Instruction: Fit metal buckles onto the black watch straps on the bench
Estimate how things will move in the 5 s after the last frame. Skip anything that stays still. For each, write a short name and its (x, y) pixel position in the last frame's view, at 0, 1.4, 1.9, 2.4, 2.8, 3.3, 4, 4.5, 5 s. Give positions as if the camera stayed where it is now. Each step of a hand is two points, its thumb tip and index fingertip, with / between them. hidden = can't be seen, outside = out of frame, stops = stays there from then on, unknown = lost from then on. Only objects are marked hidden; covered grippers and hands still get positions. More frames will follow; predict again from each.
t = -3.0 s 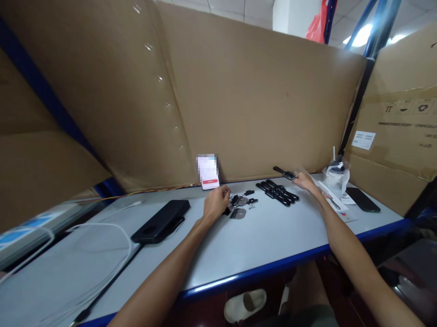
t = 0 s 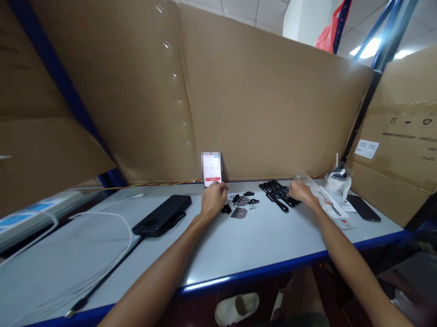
black watch strap with case: (287, 193) (291, 163) (265, 181) (258, 188) (258, 187) (257, 186) (256, 186) (245, 190) (247, 191)
small square metal plate: hidden hidden hidden hidden (240, 197) (239, 191) (252, 193) (258, 187) (264, 182)
left hand: (223, 190)/(228, 190) (224, 189)/(229, 189) (239, 192)/(239, 191) (242, 201)/(240, 198) (242, 205)/(240, 200) (246, 189)/(239, 193) (254, 191)/(250, 199) (258, 189)/(248, 198) (257, 188)/(248, 197)
right hand: (290, 195)/(291, 194) (292, 172)/(292, 176) (259, 190)/(271, 192) (253, 199)/(262, 200) (254, 199)/(263, 200) (256, 193)/(264, 197) (255, 190)/(262, 200) (253, 195)/(259, 207) (251, 194)/(256, 207)

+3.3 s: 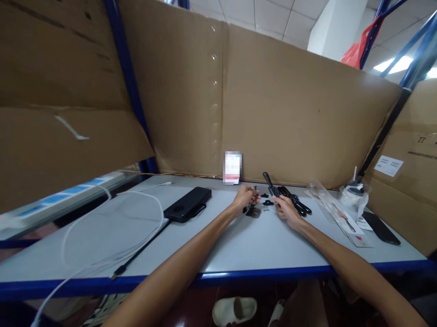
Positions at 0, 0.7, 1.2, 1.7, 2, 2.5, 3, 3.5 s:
black watch strap with case: (273, 190) (272, 189) (262, 192) (263, 193) (283, 184) (283, 185) (277, 188) (272, 190)
small square metal plate: (255, 192) (268, 196) (274, 191) (280, 186) (284, 183) (284, 184) hidden hidden
left hand: (262, 191)/(255, 193) (270, 194)/(266, 201) (275, 192)/(263, 199) (273, 191)/(263, 199) (263, 196)/(263, 198) (261, 211)/(264, 212) (265, 193)/(263, 193) (262, 194)/(263, 192)
right hand: (271, 196)/(278, 201) (272, 193)/(276, 204) (269, 197)/(272, 210) (267, 197)/(270, 210) (283, 185)/(283, 197) (284, 186)/(284, 197) unknown

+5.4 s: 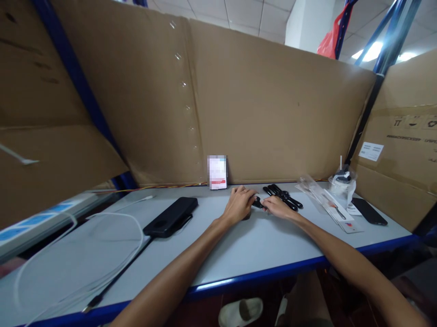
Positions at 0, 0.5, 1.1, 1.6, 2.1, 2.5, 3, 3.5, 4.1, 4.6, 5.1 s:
black watch strap with case: (257, 202) (259, 201) (261, 202) (259, 203) (261, 205) (261, 205) (260, 199) (267, 185) (265, 184) (267, 187) (264, 189)
left hand: (256, 196)/(257, 195) (256, 197)/(256, 199) (258, 209)/(261, 201) (260, 206)/(261, 200) (258, 203)/(258, 204) (258, 203)/(258, 205) (252, 189)/(252, 187) (261, 205)/(262, 207) (267, 213)/(271, 210) (259, 213)/(263, 213) (248, 201)/(254, 199)
right hand: (261, 201)/(263, 212) (260, 201)/(264, 211) (264, 203)/(269, 211) (265, 204)/(270, 213) (264, 205)/(271, 213) (263, 204)/(270, 213) (265, 198)/(270, 207) (270, 184)/(271, 194) (270, 185)/(270, 194) (270, 187)/(270, 197) (269, 190)/(268, 201)

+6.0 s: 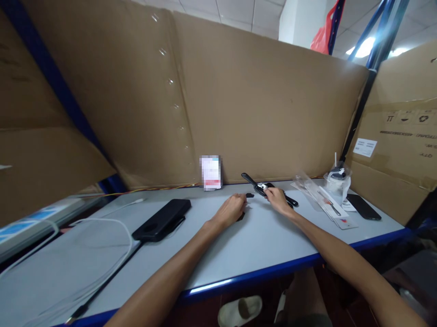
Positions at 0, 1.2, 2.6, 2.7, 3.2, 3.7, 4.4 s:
black watch strap with case: (260, 188) (252, 194) stops
left hand: (244, 203)/(246, 205) (253, 194)/(250, 201) (250, 196)/(251, 197) (249, 198)/(251, 199) (250, 197)/(252, 199) (251, 197)/(256, 194) (251, 197)/(255, 193)
right hand: (265, 189)/(264, 199) (256, 197)/(259, 199) (256, 198)/(253, 205) (256, 199)/(253, 206) (256, 200)/(253, 207) stops

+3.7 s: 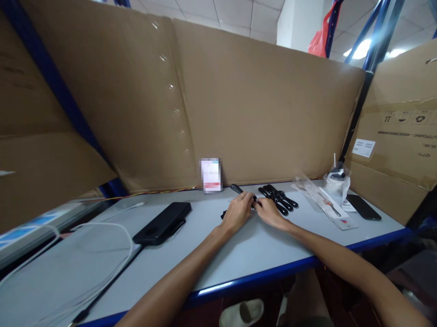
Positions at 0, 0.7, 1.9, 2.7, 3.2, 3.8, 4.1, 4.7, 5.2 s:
left hand: (251, 199)/(256, 196) (251, 199)/(255, 195) (257, 197)/(253, 200) (256, 200)/(252, 201) (255, 197)/(251, 198) (255, 199)/(251, 202) (253, 200)/(251, 205) (252, 205)/(253, 202) (251, 202)/(249, 198)
right hand: (255, 202)/(253, 209) (254, 204)/(252, 209) (258, 191)/(260, 201) (255, 196)/(259, 204) (256, 196)/(258, 204) (256, 200)/(257, 209) stops

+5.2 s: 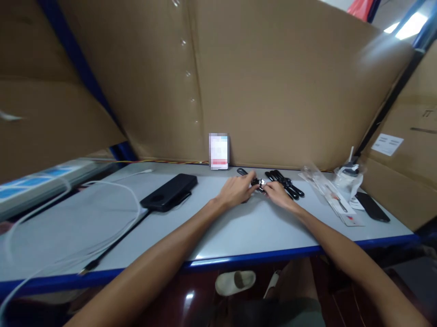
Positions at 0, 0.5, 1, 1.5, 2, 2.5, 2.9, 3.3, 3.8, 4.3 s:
left hand: (258, 185)/(255, 181) (258, 180)/(256, 180) (256, 179)/(258, 190) (259, 186)/(255, 184) (257, 180)/(259, 190) (255, 190)/(256, 186) (257, 182)/(257, 191) (258, 182)/(257, 185) (260, 181)/(259, 191) (261, 180)/(260, 188)

